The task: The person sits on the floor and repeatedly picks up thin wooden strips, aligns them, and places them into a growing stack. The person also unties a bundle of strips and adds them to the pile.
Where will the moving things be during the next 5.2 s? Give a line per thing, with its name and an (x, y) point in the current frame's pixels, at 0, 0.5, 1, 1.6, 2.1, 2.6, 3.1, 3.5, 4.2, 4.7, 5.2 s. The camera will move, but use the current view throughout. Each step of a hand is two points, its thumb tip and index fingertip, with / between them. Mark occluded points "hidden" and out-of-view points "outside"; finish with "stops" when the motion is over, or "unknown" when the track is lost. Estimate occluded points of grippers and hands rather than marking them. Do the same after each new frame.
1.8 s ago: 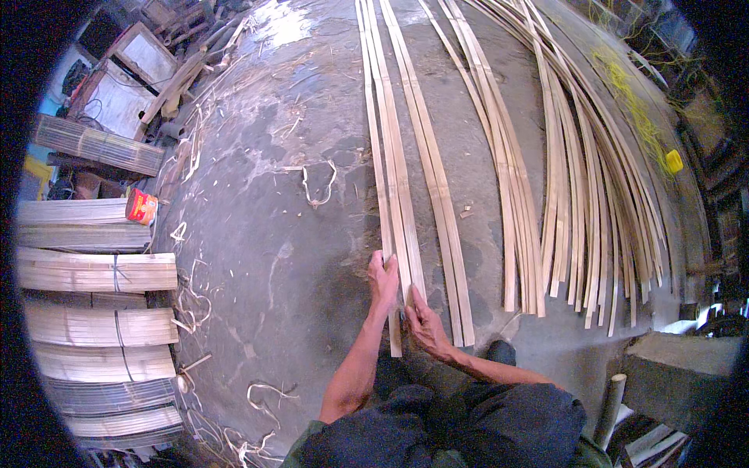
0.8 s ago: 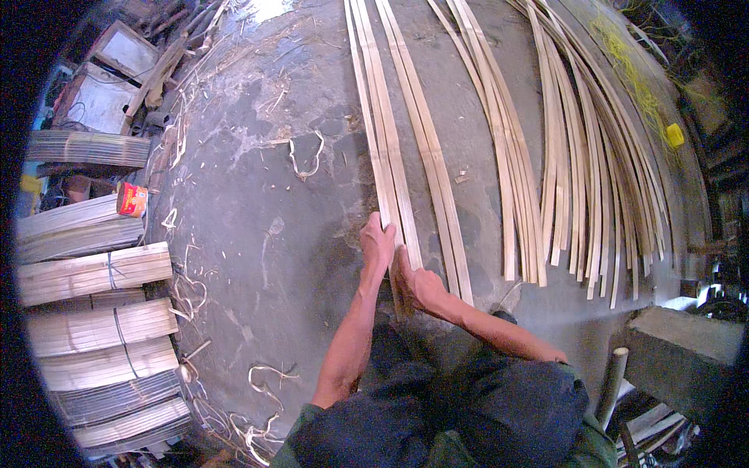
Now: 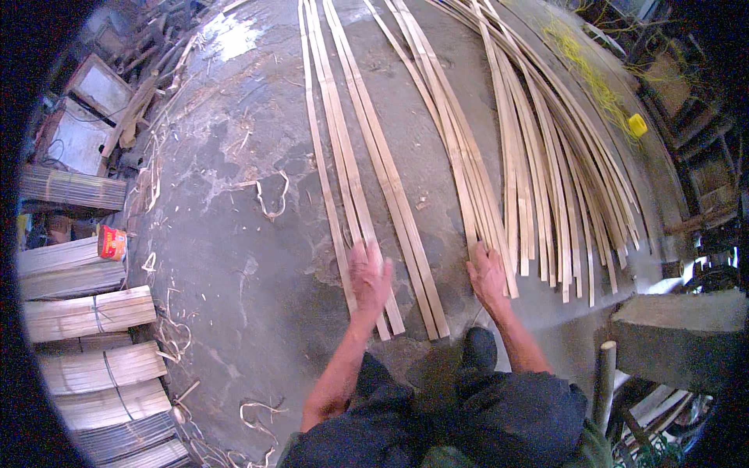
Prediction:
long thin bamboo strip: (455, 146) (454, 136) (398, 159) (392, 159) (416, 145) (440, 142) (446, 152) hidden hidden hidden hidden
long thin bamboo strip: hidden hidden hidden hidden hidden hidden (439, 148) (440, 163) (414, 185) (416, 181) (415, 150)
long thin bamboo strip: hidden hidden hidden hidden hidden hidden hidden hidden (461, 186) (450, 176) (426, 149)
left hand: (385, 264)/(366, 242) (428, 277)/(415, 248) stops
right hand: (469, 264)/(480, 243) (474, 267)/(483, 250) (434, 289)/(441, 270) (430, 298)/(435, 280) (454, 273)/(461, 258) (477, 260)/(482, 249) (480, 263)/(485, 249) (473, 272)/(477, 258) (508, 266)/(515, 238) (476, 274)/(483, 260) (460, 285)/(463, 269)

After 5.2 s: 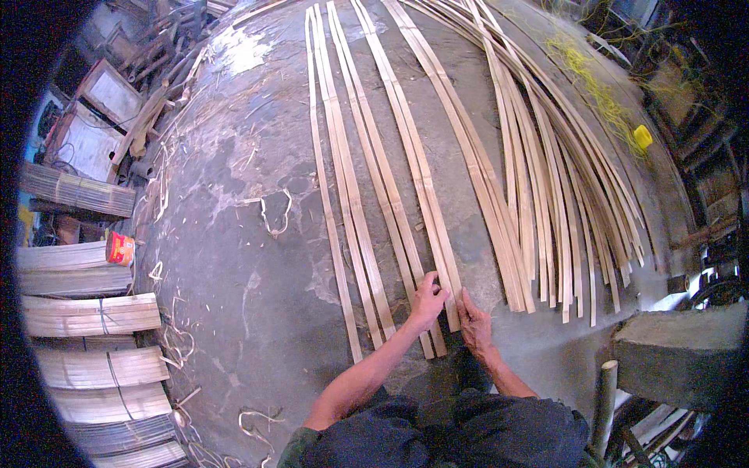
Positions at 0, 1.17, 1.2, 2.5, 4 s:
long thin bamboo strip: (426, 170) (393, 176) (392, 176) (354, 180) (326, 185)
left hand: (446, 290)/(439, 275) (417, 287)/(411, 262) (416, 284)/(410, 261) (375, 264)/(378, 263) (341, 271)/(337, 265)
right hand: (459, 305)/(462, 289) (432, 318)/(437, 299) (432, 318)/(437, 300) (396, 333)/(397, 309) (373, 334)/(374, 306)

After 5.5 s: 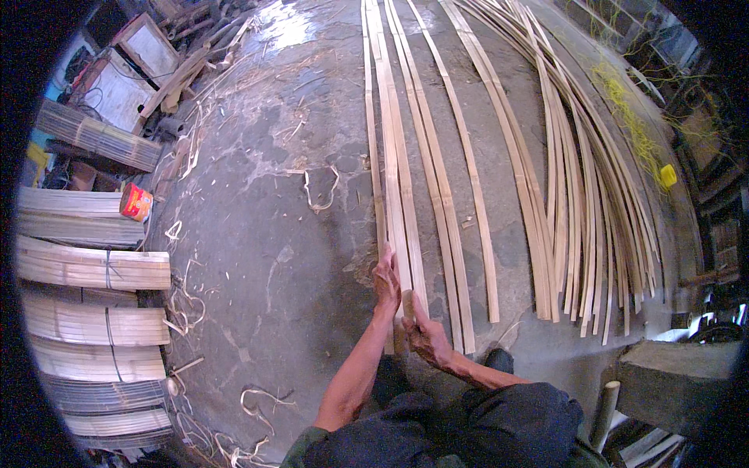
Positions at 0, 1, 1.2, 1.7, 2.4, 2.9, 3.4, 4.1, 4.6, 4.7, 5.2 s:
long thin bamboo strip: (376, 175) (376, 175) (376, 175) (376, 175) (376, 175) (377, 172) (381, 171) (417, 171) (422, 172) stops
long thin bamboo strip: (392, 173) (391, 182) (396, 186) (395, 202) (396, 192) (393, 173) stops
left hand: (392, 251)/(389, 242) (399, 257)/(387, 244) (401, 257)/(385, 240) (404, 258)/(383, 240) (400, 256)/(387, 237) (384, 264)/(372, 254) (392, 256)/(376, 242) (429, 257)/(418, 239) (424, 274)/(414, 253) (425, 274)/(415, 252) (439, 270)/(424, 248)
right hand: (407, 325)/(416, 293) (400, 329)/(406, 297) (402, 328)/(409, 295) (400, 329)/(407, 294) (398, 329)/(405, 300) (402, 331)/(405, 302) (407, 327)/(406, 303) (430, 310)/(436, 288) (433, 314)/(442, 294) (434, 315)/(444, 295) (438, 311)/(449, 290)

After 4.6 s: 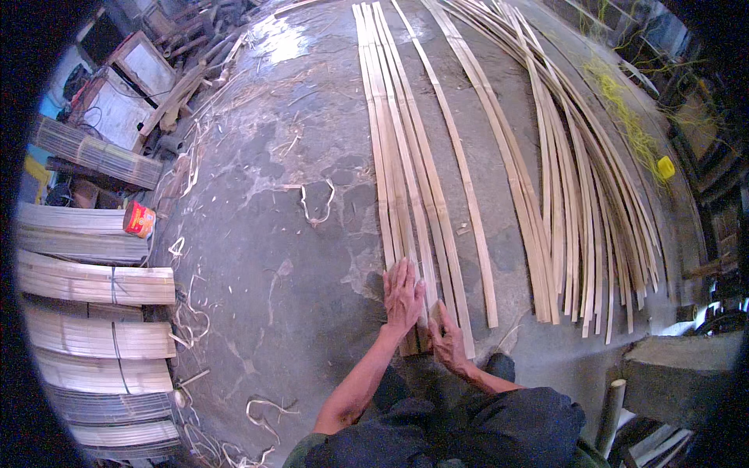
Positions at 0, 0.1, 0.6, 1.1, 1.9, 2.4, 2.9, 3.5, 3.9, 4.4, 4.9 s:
long thin bamboo strip: (412, 181) (413, 181) (419, 183) (425, 192) (428, 204) (428, 193) (428, 181) stops
long thin bamboo strip: (465, 171) (465, 171) (465, 171) (465, 171) (465, 171) (465, 171) (484, 180) (477, 180) (473, 173) stops
long thin bamboo strip: hidden hidden hidden hidden hidden hidden (516, 182) (515, 179) (496, 171) (456, 185) (460, 178)
left hand: (421, 282)/(410, 262) (423, 282)/(411, 261) (436, 277)/(421, 256) (441, 276)/(424, 254) (438, 263)/(421, 237) (449, 248)/(430, 224) (461, 269)/(448, 240) (498, 314)/(495, 277) (483, 293)/(493, 261) (461, 287)/(455, 263) (459, 284)/(453, 262)
right hand: (432, 322)/(441, 301) (433, 322)/(442, 301) (437, 318)/(447, 297) (436, 321)/(443, 295) (437, 325)/(443, 299) (442, 321)/(449, 296) (487, 301)/(499, 279) (528, 288)/(539, 274) (503, 291)/(515, 277) (470, 306)/(479, 286) (474, 309)/(485, 289)

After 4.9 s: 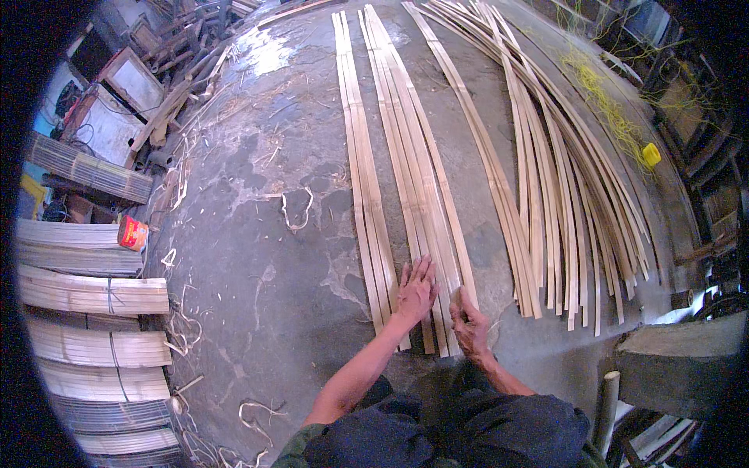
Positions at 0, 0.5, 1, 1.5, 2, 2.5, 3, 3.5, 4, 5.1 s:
long thin bamboo strip: (429, 179) (390, 182) (393, 181) (388, 181) (384, 183) (395, 182) (402, 182) (407, 183) (388, 185) (393, 199)
left hand: (436, 283)/(429, 261) (413, 261)/(393, 249) (414, 266)/(393, 250) (402, 261)/(403, 256) (399, 259)/(402, 262) (412, 263)/(413, 269) (412, 260)/(407, 258) (413, 270)/(407, 263) (405, 264)/(389, 250) (415, 269)/(396, 251)
right hand: (452, 307)/(462, 287) (414, 319)/(422, 300) (415, 323)/(423, 301) (405, 324)/(410, 298) (407, 321)/(416, 293) (418, 330)/(427, 305) (430, 318)/(439, 296) (429, 317)/(439, 294) (421, 323)/(432, 301) (429, 329)/(435, 302)

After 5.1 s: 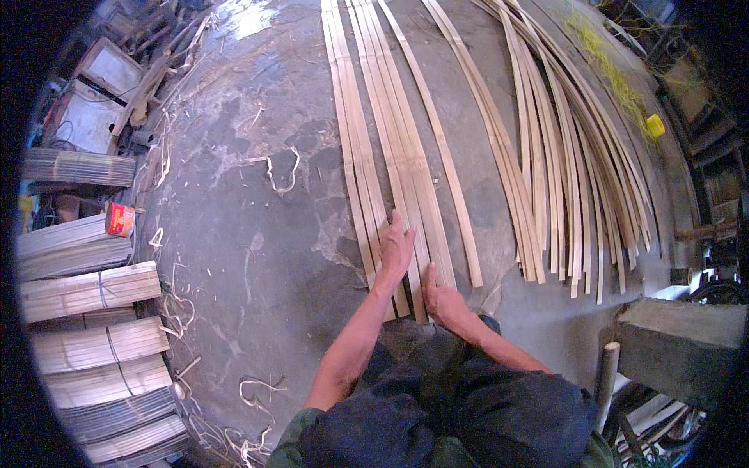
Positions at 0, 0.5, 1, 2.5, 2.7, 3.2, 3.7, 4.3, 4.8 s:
long thin bamboo strip: (442, 144) (442, 144) (442, 144) (440, 121) (441, 119) (384, 123) (368, 133) (376, 142) (366, 140)
long thin bamboo strip: (389, 154) (386, 139) stops
left hand: (413, 229)/(393, 209) (412, 227)/(391, 208) (413, 233)/(393, 211) (442, 254)/(436, 226) (443, 254)/(436, 226) (400, 208)/(392, 196) (396, 226)/(381, 211) (400, 234)/(379, 213) (389, 237)/(380, 215)
right hand: (429, 292)/(435, 264) (428, 293)/(438, 263) (467, 257)/(481, 234) (450, 282)/(461, 257) (455, 278)/(468, 255) (414, 281)/(424, 254) (402, 297)/(407, 267) (407, 297)/(411, 266) (408, 297)/(417, 265)

